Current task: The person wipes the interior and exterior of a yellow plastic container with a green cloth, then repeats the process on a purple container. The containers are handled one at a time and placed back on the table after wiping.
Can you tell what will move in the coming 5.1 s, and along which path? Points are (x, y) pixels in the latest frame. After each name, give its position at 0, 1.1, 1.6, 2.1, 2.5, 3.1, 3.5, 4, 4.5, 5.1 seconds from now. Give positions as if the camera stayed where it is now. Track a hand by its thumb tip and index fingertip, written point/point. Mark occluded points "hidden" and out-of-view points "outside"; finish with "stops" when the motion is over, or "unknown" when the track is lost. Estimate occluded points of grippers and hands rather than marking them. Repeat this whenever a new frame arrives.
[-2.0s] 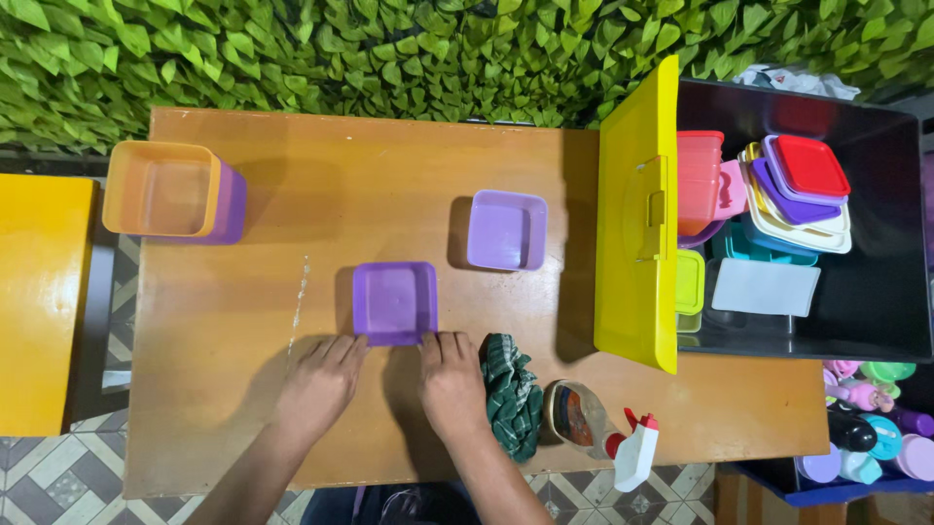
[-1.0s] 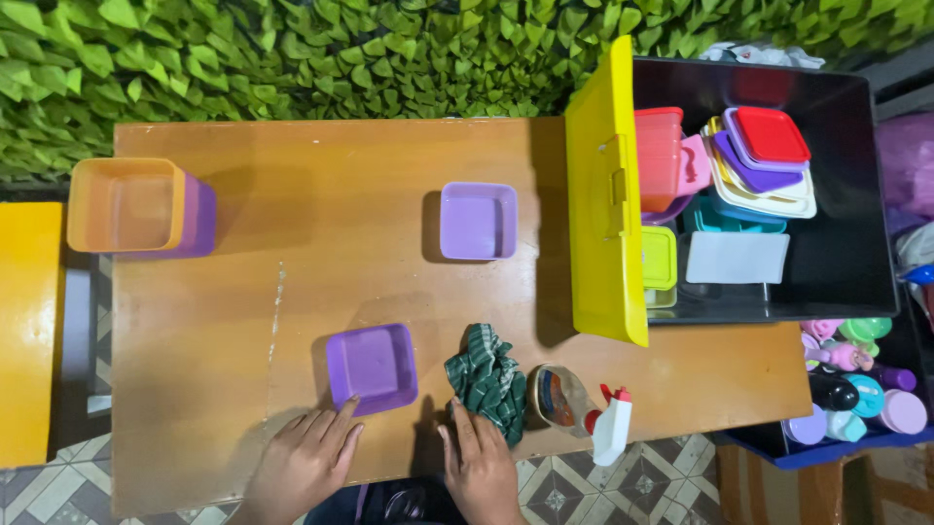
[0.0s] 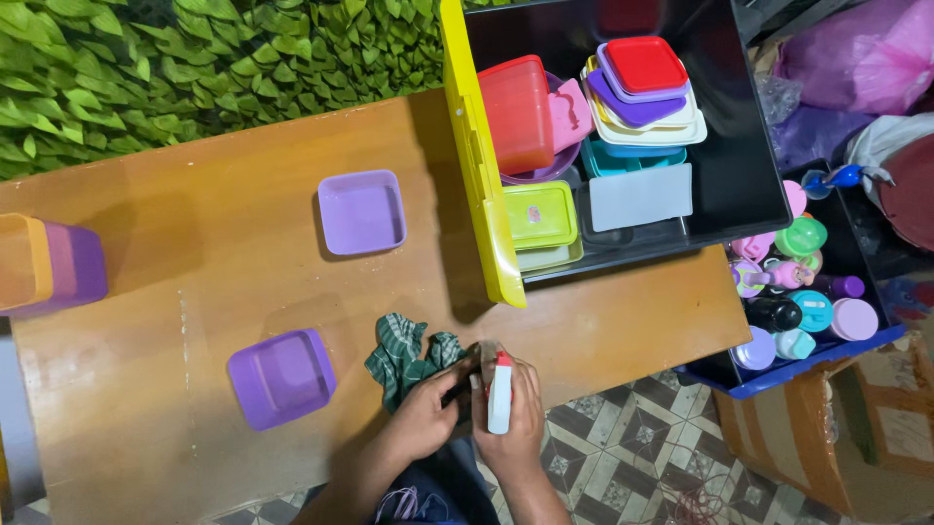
spray bottle with white and red trigger: (492, 382) (302, 456) (302, 467) (425, 442) (486, 433) (518, 389) stops
green checked cloth: (413, 362) (413, 362) (413, 362) (413, 362) (413, 362) (413, 362) (413, 362) (413, 362) (422, 375) (385, 380)
left hand: (458, 398)/(473, 357) (281, 446)/(294, 425) (275, 450)/(295, 429) (339, 423)/(362, 408) (385, 406)/(412, 398) (391, 417)/(404, 402) (404, 441)/(385, 394) (340, 464)/(308, 442) (271, 449)/(220, 425) (271, 440)/(208, 384)
right hand: (477, 381)/(500, 353) (301, 473)/(301, 430) (304, 484)/(296, 434) (425, 442)/(427, 404) (485, 431)/(495, 397) (515, 383)/(533, 352) (502, 419)/(553, 381) (421, 460)/(441, 417) (387, 402)/(405, 357) (376, 385)/(383, 381)

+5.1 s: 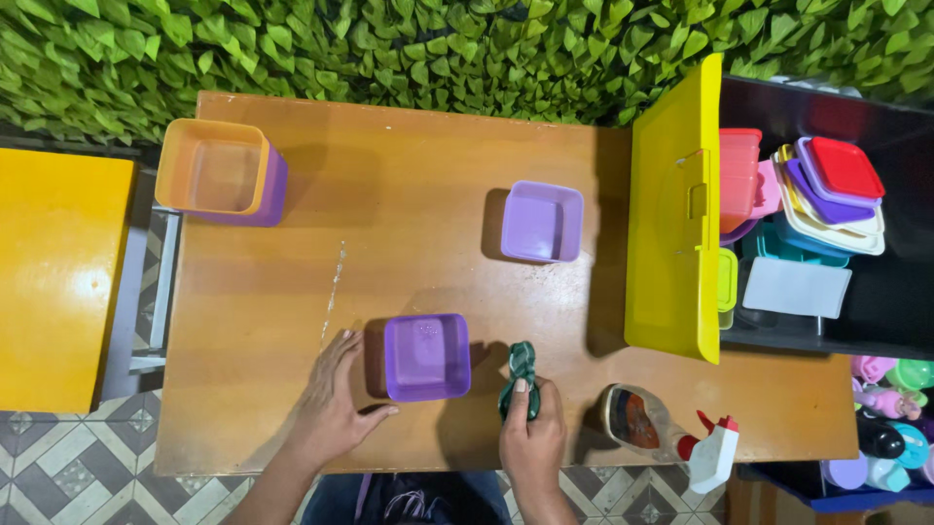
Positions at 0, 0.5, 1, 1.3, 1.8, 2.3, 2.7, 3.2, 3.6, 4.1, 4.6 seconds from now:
green checked cloth: (521, 382) (450, 354) (448, 350) (453, 363) (445, 375) (444, 364) (435, 370) (438, 368) (457, 373) (467, 366) (431, 375)
left hand: (394, 408)/(356, 337) (402, 393)/(386, 310) (404, 382)/(386, 312) (400, 393)/(395, 316) (395, 391)/(400, 321) (401, 384)/(388, 317) (394, 389)/(384, 317) (396, 378)/(386, 316) (404, 388)/(388, 315) (413, 399)/(395, 315) (395, 386)/(387, 327)
right hand: (522, 385)/(522, 383) (415, 357)/(430, 338) (420, 360)/(436, 341) (423, 351)/(439, 348) (398, 398)/(410, 400) (399, 372)/(410, 350) (405, 395)/(408, 380) (389, 390)/(398, 377) (424, 408)/(420, 396) (437, 402)/(434, 395) (388, 381)/(397, 374)

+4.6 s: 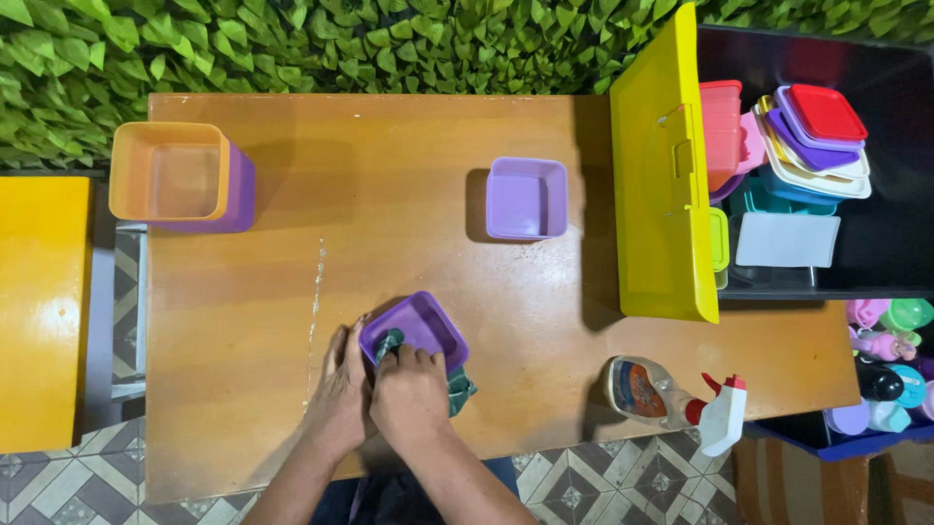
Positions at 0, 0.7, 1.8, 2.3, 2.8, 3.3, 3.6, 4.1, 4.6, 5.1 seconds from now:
green checked cloth: (423, 367) (429, 373) (454, 364) (417, 378) (423, 381) (422, 379) (406, 349) (401, 362) (406, 375) (400, 385)
left hand: (387, 383)/(373, 323) (380, 380)/(364, 315) (413, 395)/(361, 320) (381, 385)/(375, 327) (387, 393)/(365, 324) (385, 391)/(367, 326) (392, 395)/(356, 322) (389, 395)/(375, 328) (379, 389)/(346, 321) (412, 413)/(357, 318)
right hand: (380, 378)/(388, 369) (377, 401)/(393, 389) (434, 390)/(433, 386) (376, 389)/(386, 377) (385, 402)/(397, 393) (376, 407)/(398, 399) (393, 357)/(396, 348) (372, 388)/(376, 351) (371, 410)/(386, 378) (404, 416)/(389, 376)

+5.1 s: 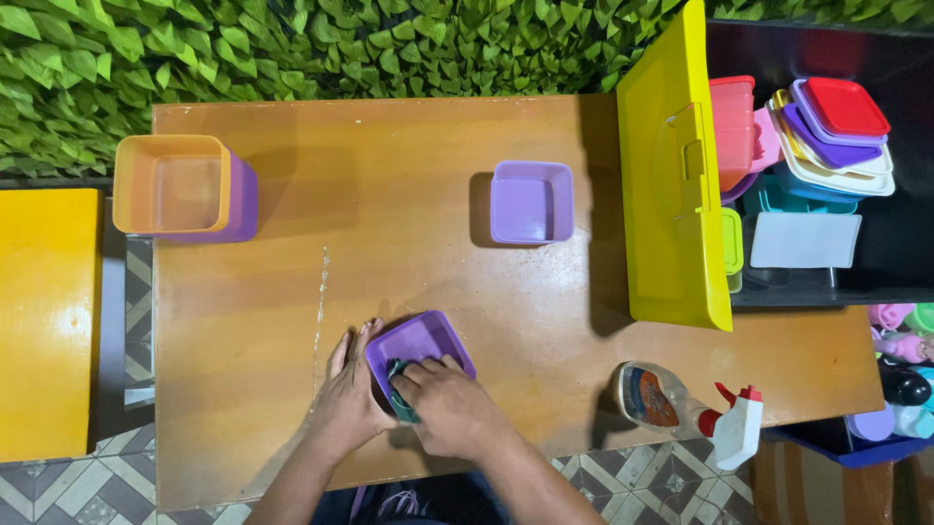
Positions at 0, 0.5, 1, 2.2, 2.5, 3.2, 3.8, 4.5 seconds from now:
green checked cloth: (409, 391) (412, 389) (402, 376) (423, 365) (458, 375) (440, 351) (414, 354) (387, 378)
left hand: (420, 418)/(366, 323) (397, 408)/(376, 326) (383, 401)/(381, 339) (398, 400)/(375, 345) (409, 406)/(375, 344) (395, 408)/(389, 343) (403, 402)/(367, 344) (405, 404)/(389, 345)
right hand: (412, 422)/(397, 382) (419, 417)/(399, 372) (388, 401)/(401, 372) (432, 389)/(440, 375) (401, 396)/(416, 371) (431, 315)/(444, 293) (417, 387)/(434, 347) (382, 404)/(386, 384)

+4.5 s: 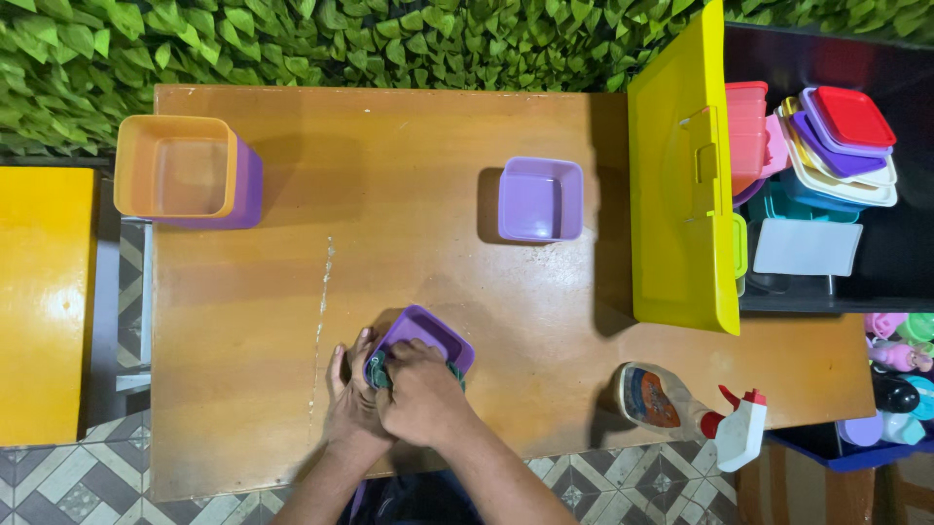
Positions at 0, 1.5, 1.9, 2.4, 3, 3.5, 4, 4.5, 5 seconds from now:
dark purple square container: (419, 359) (419, 372) (420, 377) (385, 370) (395, 367) stops
green checked cloth: (391, 370) (393, 381) (416, 399) (357, 375) (373, 411) (396, 370) (385, 373) (374, 376) (362, 379)
left hand: (406, 397)/(392, 338) (381, 386)/(383, 327) (406, 413)/(401, 322) (396, 424)/(359, 362) (375, 395)/(355, 338) (391, 405)/(361, 336) (395, 401)/(355, 336) (384, 408)/(356, 334) (375, 394)/(368, 344)
right hand: (386, 396)/(390, 377) (373, 397)/(385, 383) (414, 446)/(409, 403) (332, 389)/(363, 378) (359, 418)/(385, 404) (402, 393)/(406, 374) (381, 361)/(388, 345) (394, 383)/(399, 382) (365, 385)/(373, 386)

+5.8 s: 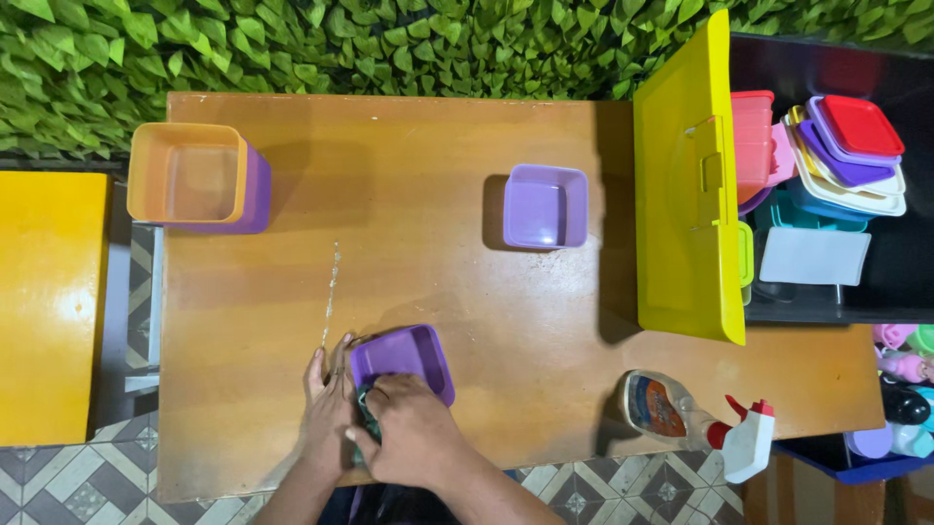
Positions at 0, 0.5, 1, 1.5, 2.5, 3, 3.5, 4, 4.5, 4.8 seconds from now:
dark purple square container: (403, 373) (397, 377) (399, 378) (417, 355) (401, 364) (405, 369) (399, 358) (406, 363) (425, 359) (406, 364)
green checked cloth: (368, 414) (400, 399) (430, 385) (391, 370) (426, 368) (425, 378) (361, 375) (416, 386) (398, 385) (379, 396)
left hand: (369, 393)/(365, 348) (386, 403)/(361, 343) (385, 409)/(362, 342) (380, 408)/(347, 336) (385, 394)/(361, 336) (398, 400)/(364, 335) (373, 395)/(367, 344) (389, 403)/(358, 335) (403, 417)/(376, 342) (384, 404)/(361, 342)
right hand: (357, 429)/(371, 408) (407, 439)/(397, 414) (404, 437)/(397, 421) (378, 402)/(390, 370) (418, 422)/(407, 406) (416, 421)/(416, 404) (350, 393)/(367, 364) (415, 423)/(408, 409) (409, 421)/(394, 385) (381, 415)/(382, 395)

